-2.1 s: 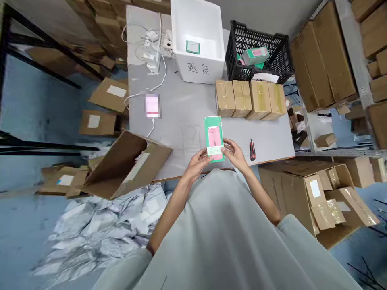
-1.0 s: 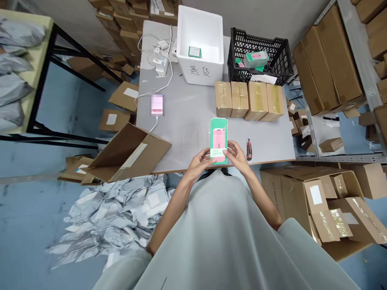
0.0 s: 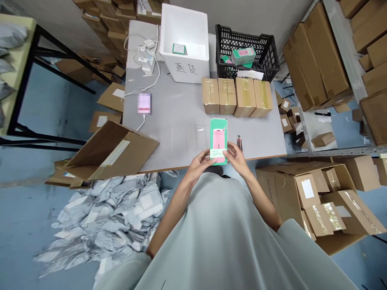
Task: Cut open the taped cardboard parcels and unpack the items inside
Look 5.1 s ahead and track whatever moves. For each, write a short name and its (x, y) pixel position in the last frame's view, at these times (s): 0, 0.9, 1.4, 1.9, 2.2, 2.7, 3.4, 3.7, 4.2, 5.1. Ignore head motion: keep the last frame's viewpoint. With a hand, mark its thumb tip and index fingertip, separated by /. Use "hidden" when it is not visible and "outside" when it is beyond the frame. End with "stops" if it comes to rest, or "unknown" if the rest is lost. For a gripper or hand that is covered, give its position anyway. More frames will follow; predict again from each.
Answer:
green and pink product box: (218, 141) (160, 128) (156, 127) (171, 114) (187, 110) (190, 109) (185, 116) (185, 118) (182, 122) (186, 125)
left hand: (217, 159)/(215, 149) (165, 148)/(173, 140) (161, 148)/(171, 140) (177, 138)/(178, 131) (189, 132)/(188, 126) (195, 132)/(187, 124) (187, 136)/(185, 131) (188, 138)/(183, 132) (190, 141)/(184, 136) (190, 147)/(182, 134)
right hand: (223, 152)/(224, 143) (172, 140)/(182, 132) (167, 140)/(179, 133) (176, 128)/(188, 123) (192, 121)/(199, 116) (197, 120)/(205, 113) (189, 128)/(196, 119) (188, 126)/(198, 120) (188, 129)/(200, 120) (192, 128)/(211, 116)

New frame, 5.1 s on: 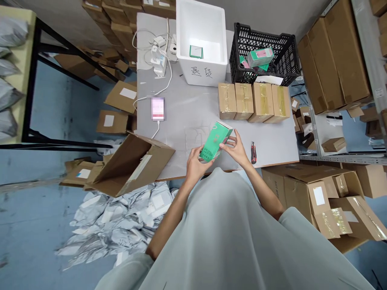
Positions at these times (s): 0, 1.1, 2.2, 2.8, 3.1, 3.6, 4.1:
green and pink product box: (216, 142) (227, 148) (219, 112) (208, 29) (204, 51) (210, 53) (210, 53)
left hand: (215, 160)/(206, 146) (224, 160)/(219, 153) (206, 122)/(204, 106) (195, 51)/(190, 34) (190, 57)/(186, 46) (187, 101)/(187, 96) (204, 145)/(205, 147)
right hand: (220, 144)/(233, 127) (232, 142)/(231, 137) (230, 111)/(232, 104) (205, 39)/(206, 12) (206, 58)/(202, 41) (198, 81)/(195, 75) (208, 145)/(205, 142)

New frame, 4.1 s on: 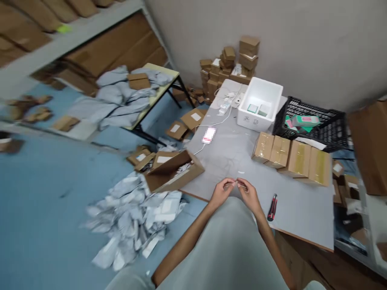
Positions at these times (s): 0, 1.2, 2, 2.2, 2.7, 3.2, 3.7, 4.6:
open cardboard box with white label: (175, 172) (181, 175) (112, 178) stops
taped parcel with white and blue label: (319, 168) (319, 168) (319, 168) (319, 168) (319, 168) (319, 168) (312, 164) (311, 203)
right hand: (237, 185)/(235, 180) (184, 167)/(185, 172) (107, 194)/(114, 192) (144, 196)/(155, 193) (218, 210)/(220, 207) (275, 212)/(272, 207) (302, 175)/(317, 172) (306, 225)/(323, 226)

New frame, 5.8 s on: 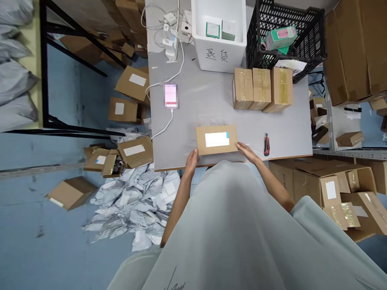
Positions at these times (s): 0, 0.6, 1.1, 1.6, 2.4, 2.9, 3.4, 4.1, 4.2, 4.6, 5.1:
taped parcel with white and blue label: (216, 139) (224, 139) (224, 134) (225, 135) (229, 138) (228, 140) (228, 134) (228, 141) (228, 140) (228, 144) (230, 137)
left hand: (196, 149)/(198, 148) (207, 139)/(206, 138) (214, 137)/(206, 134) (213, 138)/(206, 135) (216, 139)/(212, 137) (206, 144)/(210, 147) (208, 136)/(210, 138) (218, 142)/(210, 142) (220, 141)/(210, 141) (206, 142)/(214, 147) (216, 140)/(213, 139)
right hand: (237, 144)/(234, 140) (245, 136)/(243, 133) (239, 136)/(242, 129) (237, 141)/(242, 130) (244, 134)/(244, 134) (250, 143)/(246, 143) (249, 136)/(247, 132) (245, 142)/(247, 140) (243, 142)/(247, 139) (240, 154)/(242, 144) (245, 133)/(246, 140)

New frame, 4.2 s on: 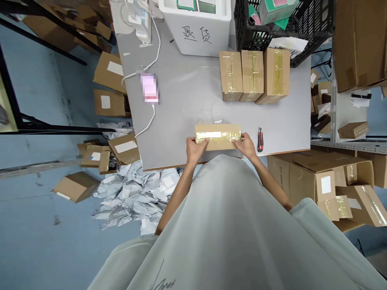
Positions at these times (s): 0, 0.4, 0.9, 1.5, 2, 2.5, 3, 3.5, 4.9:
taped parcel with white and blue label: (218, 137) (217, 142) (220, 133) (220, 132) (219, 130) (220, 134) (234, 134) (221, 132) (219, 133)
left hand: (208, 140)/(196, 140) (191, 141)/(202, 145) (203, 139)/(201, 136) (197, 140)/(202, 141) (196, 134)/(198, 134) (197, 135)/(198, 136) (213, 133)/(216, 137) (206, 131)/(203, 130) (195, 129)/(193, 127)
right hand: (233, 141)/(238, 136) (229, 154)/(233, 141) (235, 130)/(237, 137) (241, 139)/(236, 138) (241, 132)/(239, 137) (238, 137)/(238, 138) (253, 134)/(253, 129) (237, 134)/(233, 141) (243, 132)/(238, 130)

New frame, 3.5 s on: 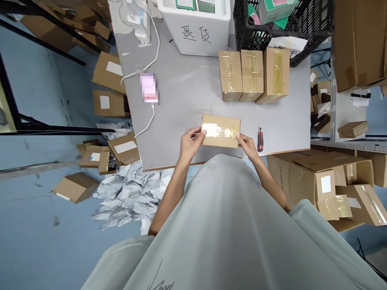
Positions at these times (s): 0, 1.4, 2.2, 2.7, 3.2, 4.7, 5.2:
taped parcel with white and blue label: (221, 131) (220, 133) (218, 139) (215, 139) (215, 139) (217, 126) (220, 139)
larger parcel with yellow tape: (276, 74) (276, 74) (276, 74) (279, 72) (292, 82) (298, 75) (298, 75)
small taped cardboard parcel: (252, 74) (252, 74) (252, 74) (254, 72) (270, 81) (277, 75) (277, 75)
small taped parcel with side label: (230, 75) (230, 75) (230, 75) (232, 72) (249, 80) (255, 76) (255, 76)
left hand: (206, 131)/(203, 130) (195, 128)/(193, 126) (198, 126)/(195, 122) (225, 86)/(218, 82) (242, 95)/(238, 92) (194, 132)/(195, 130) (199, 143)/(198, 140)
right hand: (237, 134)/(233, 141) (243, 131)/(238, 130) (244, 135)/(241, 134) (263, 92)/(276, 86) (274, 101)/(288, 95) (241, 123)/(242, 123) (251, 135)/(253, 137)

